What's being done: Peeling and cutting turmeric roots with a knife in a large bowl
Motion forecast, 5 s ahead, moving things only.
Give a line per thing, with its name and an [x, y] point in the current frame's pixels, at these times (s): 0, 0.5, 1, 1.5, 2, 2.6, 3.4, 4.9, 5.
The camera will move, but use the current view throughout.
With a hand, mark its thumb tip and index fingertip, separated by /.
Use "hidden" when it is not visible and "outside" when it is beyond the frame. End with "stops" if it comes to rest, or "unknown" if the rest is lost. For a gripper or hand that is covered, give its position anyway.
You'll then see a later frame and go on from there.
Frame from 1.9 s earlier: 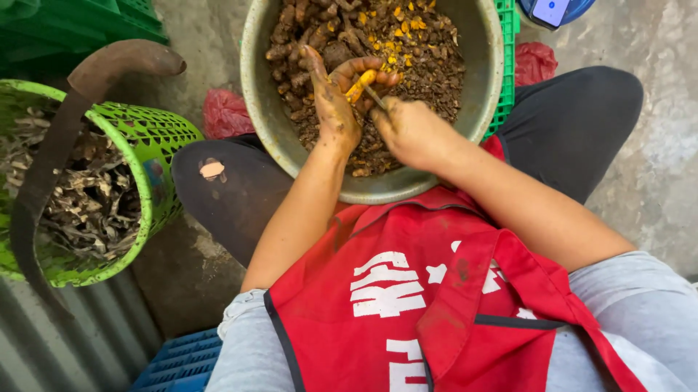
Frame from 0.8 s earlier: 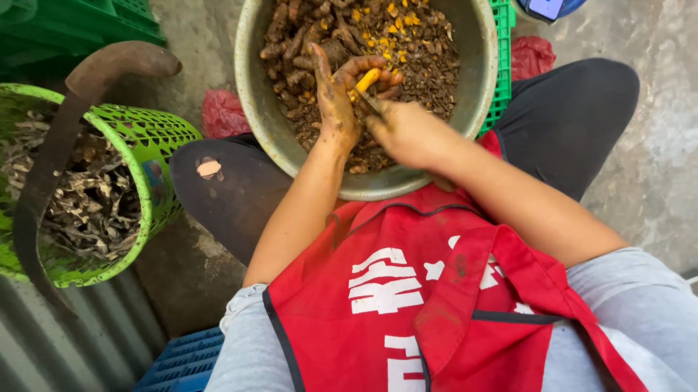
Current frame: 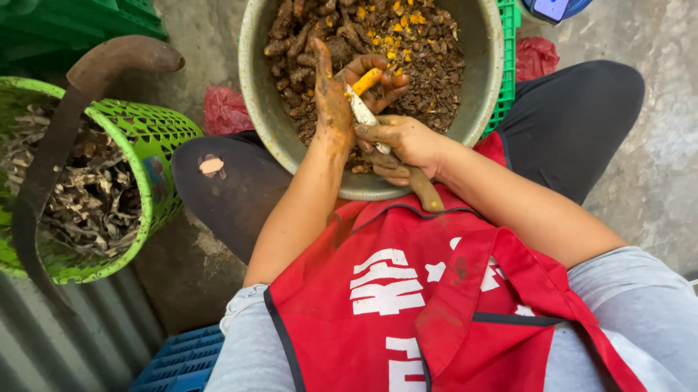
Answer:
small knife with wooden handle: [384, 147] [379, 116] [371, 106] [375, 116] [388, 93] [401, 75] [394, 59] [417, 63] [412, 68]
peeled orange turmeric root: [364, 83] [365, 78] [363, 80] [362, 84] [362, 81] [387, 70] [383, 69] [381, 81] [380, 78]
left hand: [315, 45]/[382, 65] [307, 47]/[381, 56] [313, 46]/[377, 57] [308, 46]/[370, 63] [359, 64]/[354, 51] [390, 75]/[389, 69] [386, 74]/[387, 64] [395, 83]/[395, 73] [390, 78]/[392, 70]
right hand: [353, 130]/[370, 148] [361, 120]/[350, 109] [370, 117]/[386, 110] [374, 127]/[387, 123] [394, 104]/[380, 73] [399, 86]/[406, 39] [399, 73]/[384, 56] [418, 67]/[404, 60] [414, 77]/[404, 48]

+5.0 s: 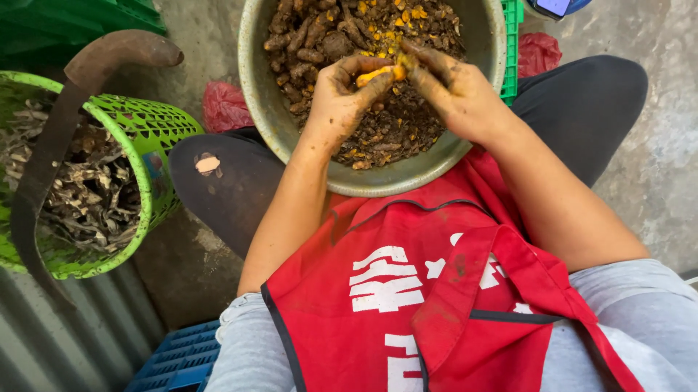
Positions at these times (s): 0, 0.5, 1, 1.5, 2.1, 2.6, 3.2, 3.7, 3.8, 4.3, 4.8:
small knife with wooden handle: [412, 65] [436, 95] [400, 63] [393, 79] [392, 74] [385, 72] [435, 81] [433, 86] [431, 83] [425, 75] [415, 79]
peeled orange turmeric root: [380, 75] [388, 61] [387, 69] [381, 72] [382, 69] [377, 67] [374, 144] hidden hidden hidden hidden
left hand: [390, 75]/[391, 67] [378, 65]/[378, 59] [380, 69]/[388, 74] [377, 71]/[381, 70] [375, 70]/[382, 69] [373, 71]/[378, 60] [370, 148]/[370, 141] outside [374, 29]/outside [413, 108]/[389, 85] [427, 126]/[412, 121]
right hand: [414, 74]/[404, 45] [421, 76]/[401, 54] [406, 76]/[396, 50] [395, 94]/[398, 46] [391, 84]/[391, 37] [387, 84]/[387, 40] [423, 50]/[413, 61] [420, 57]/[399, 56] [418, 58]/[400, 53] [417, 57]/[430, 54] [412, 58]/[423, 59]

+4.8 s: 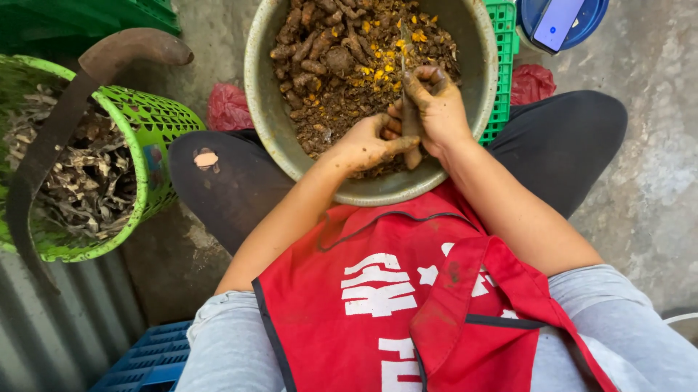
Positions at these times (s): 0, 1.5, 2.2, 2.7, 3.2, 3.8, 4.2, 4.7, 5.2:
small knife with wooden handle: [409, 96] [392, 94] [406, 81] [405, 72] [396, 100] [409, 79] [418, 72] [420, 70] [398, 88]
small brown turmeric piece: hidden hidden hidden [342, 77] [353, 66] [355, 87] hidden hidden hidden
left hand: [417, 141]/[404, 135] [388, 145]/[396, 122] [321, 118]/[312, 98] [346, 54]/[355, 54] [350, 82]/[364, 36] [346, 109]/[362, 95] [314, 67]/[314, 43] [346, 52]/[328, 38] [330, 40]/[337, 18]
right hand: [407, 75]/[418, 78] [394, 107]/[391, 85] [407, 102]/[407, 85] [412, 96]/[408, 77] [403, 115]/[398, 94] [422, 102]/[415, 92] [426, 83]/[421, 81] [428, 78]/[423, 76] [407, 104]/[400, 97]

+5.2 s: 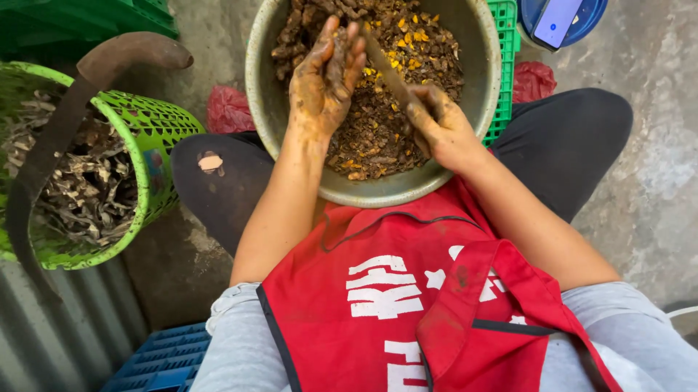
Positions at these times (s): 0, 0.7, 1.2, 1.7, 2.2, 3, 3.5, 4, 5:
small knife with wooden handle: [399, 90] [382, 109] [376, 111] [386, 109] [386, 92] [422, 88] [385, 129] [389, 131] [400, 95]
long slender turmeric root: [337, 60] [349, 72] [355, 74] [359, 75] [363, 71] [358, 80] [358, 72] [361, 71] [361, 93]
left hand: [329, 43]/[335, 20] [298, 35]/[362, 33] [304, 43]/[366, 45] [354, 85]/[368, 45] [362, 104]/[364, 47] [347, 65]/[370, 60] [350, 62]/[362, 41] [355, 64]/[370, 32] [357, 79]/[362, 61]
right hand: [409, 106]/[401, 98] [389, 126]/[386, 106] [389, 132]/[384, 103] [397, 132]/[392, 102] [398, 116]/[396, 87] [433, 106]/[426, 89] [401, 150]/[391, 122] [405, 149]/[389, 127] [414, 114]/[408, 87]

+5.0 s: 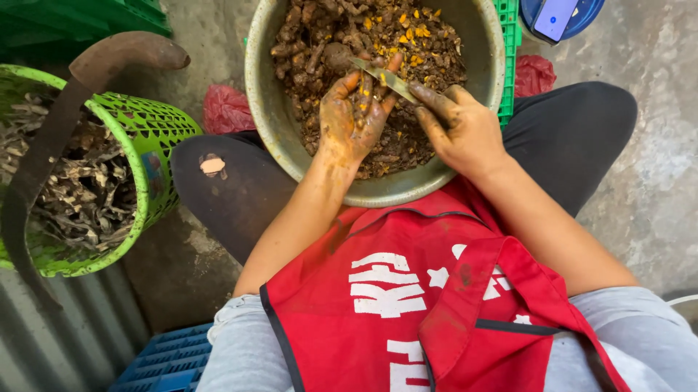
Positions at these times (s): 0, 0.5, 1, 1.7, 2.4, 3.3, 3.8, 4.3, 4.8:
small knife with wooden handle: [406, 93] [393, 115] [392, 105] [398, 108] [405, 95] [391, 84] [393, 103] [384, 120] [386, 116]
long slender turmeric root: [365, 91] [362, 83] [357, 86] [363, 84] [373, 86] [373, 82] [354, 74] stops
left hand: [361, 76]/[367, 59] [356, 79]/[361, 52] [348, 80]/[368, 40] [361, 104]/[370, 51] [376, 108]/[377, 55] [375, 111]/[381, 46] [348, 54]/[362, 30] [351, 56]/[358, 48] [336, 49]/[371, 39]
right hand: [420, 112]/[414, 85] [412, 134]/[401, 108] [412, 127]/[401, 101] [417, 128]/[407, 104] [416, 118]/[409, 89] [404, 106]/[397, 76] [411, 122]/[402, 96] [403, 139]/[391, 112] [409, 136]/[397, 109]

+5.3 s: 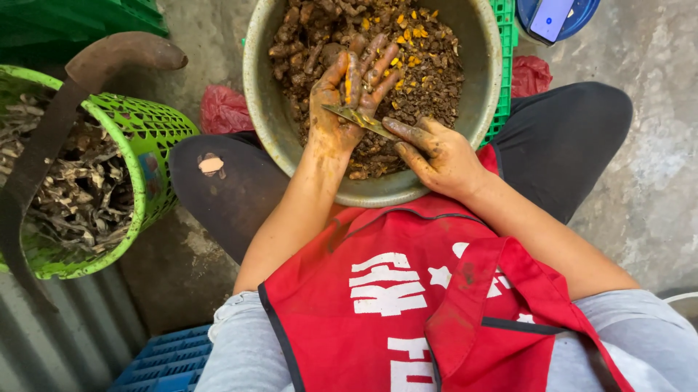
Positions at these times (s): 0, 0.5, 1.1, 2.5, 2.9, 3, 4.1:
small knife with wooden handle: [381, 128] [378, 120] [387, 115] [393, 97] [406, 69] [403, 91] [407, 85]
long slender turmeric root: [351, 82] [353, 83] [357, 79] [363, 74] [373, 78] [360, 73] [362, 81]
left hand: [345, 57]/[364, 40] [350, 60]/[365, 52] [354, 59]/[366, 47] [365, 108]/[364, 46] [374, 108]/[376, 47] [365, 98]/[359, 39] [360, 62]/[378, 41]
right hand: [401, 148]/[388, 121] [396, 137]/[387, 111] [406, 135]/[396, 108] [409, 117]/[404, 88] [415, 85]/[405, 68] [414, 107]/[409, 89] [420, 103]/[410, 80]

